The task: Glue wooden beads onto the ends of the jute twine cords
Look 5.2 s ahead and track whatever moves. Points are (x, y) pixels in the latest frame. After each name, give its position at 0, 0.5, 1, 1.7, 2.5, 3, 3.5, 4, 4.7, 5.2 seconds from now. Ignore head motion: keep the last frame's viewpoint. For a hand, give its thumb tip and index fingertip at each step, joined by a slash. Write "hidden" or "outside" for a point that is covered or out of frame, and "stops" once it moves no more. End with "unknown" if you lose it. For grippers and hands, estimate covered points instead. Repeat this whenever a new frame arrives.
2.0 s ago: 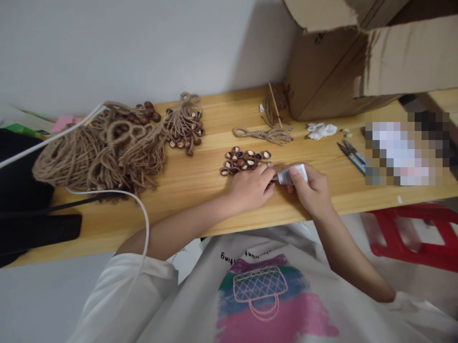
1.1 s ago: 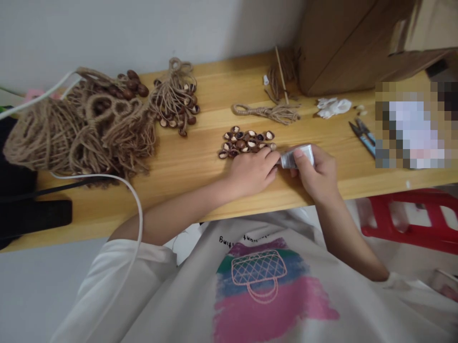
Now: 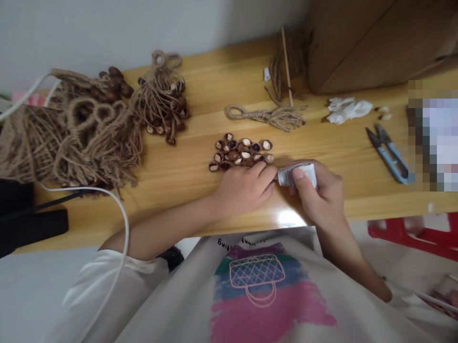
right hand: (295, 172)/(287, 174) (298, 171)/(289, 177) (293, 172)/(287, 180) (292, 172)/(291, 186) stops

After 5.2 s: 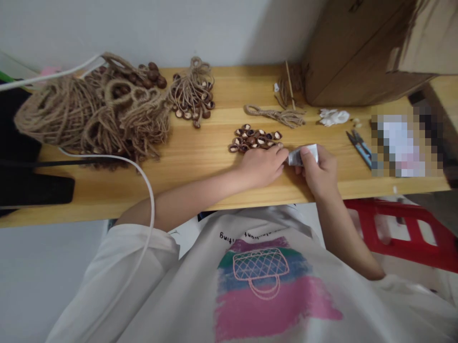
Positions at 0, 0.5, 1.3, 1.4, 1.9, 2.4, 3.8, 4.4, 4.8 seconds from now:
silver glue tube: (303, 155) (307, 154) (312, 154) (311, 154) (325, 155) (284, 154) (255, 158) (254, 159) (251, 160)
dark brown shell-like wooden bead: hidden hidden (282, 162) (280, 162) (279, 162) (234, 169) stops
left hand: (283, 163)/(282, 156) (282, 162)/(279, 157) (281, 163)/(277, 161) (281, 163)/(277, 160) (282, 164)/(279, 158) (238, 169)/(236, 166) stops
right hand: (302, 147)/(299, 164) (308, 145)/(304, 160) (314, 146)/(302, 159) (314, 144)/(301, 157) (335, 143)/(320, 158) (297, 140)/(279, 154) (252, 153)/(248, 161) (251, 152)/(248, 162) (248, 154)/(246, 163)

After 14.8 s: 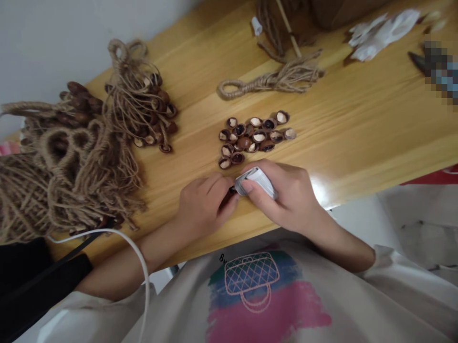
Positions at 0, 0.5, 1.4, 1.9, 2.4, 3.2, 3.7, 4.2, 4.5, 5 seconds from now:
silver glue tube: (254, 183) (255, 182) (253, 182) (242, 139) (250, 109) (274, 77) (269, 94) (276, 66) (267, 93) (272, 70)
dark brown shell-like wooden bead: (233, 191) (232, 189) (234, 194) (244, 195) (254, 196) (265, 188) (267, 157) (271, 165) (272, 168) (267, 164)
left hand: (237, 194)/(233, 189) (237, 191)/(235, 188) (236, 195)/(234, 189) (224, 189)/(228, 177) (225, 191)/(230, 182) (268, 194)/(266, 186) (272, 159)/(268, 147) (277, 168)/(272, 163) (277, 171)/(270, 166) (271, 168)/(271, 160)
right hand: (244, 184)/(244, 176) (244, 184)/(242, 177) (241, 182)/(251, 189) (219, 127)/(239, 146) (242, 83)/(239, 116) (265, 47)/(272, 100) (276, 37)/(267, 105) outside/(278, 80) (259, 38)/(263, 103) (273, 2)/(274, 76)

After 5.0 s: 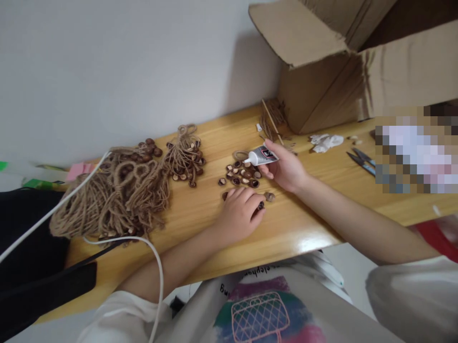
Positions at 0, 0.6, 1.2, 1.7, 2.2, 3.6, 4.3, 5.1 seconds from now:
silver glue tube: (262, 156) (261, 161) (265, 171) (273, 179) (261, 174) (259, 170) (256, 172) (253, 179)
dark brown shell-like wooden bead: (260, 206) (262, 207) (269, 219) (266, 213) stops
left hand: (263, 209)/(263, 203) (266, 211)/(264, 204) (273, 223)/(271, 217) (270, 217)/(268, 209) stops
right hand: (262, 135)/(263, 159) (258, 142)/(262, 167) (258, 155)/(259, 178) (266, 160)/(264, 188) (256, 156)/(259, 178) (257, 154)/(253, 174) (254, 158)/(251, 172) (248, 165)/(258, 182)

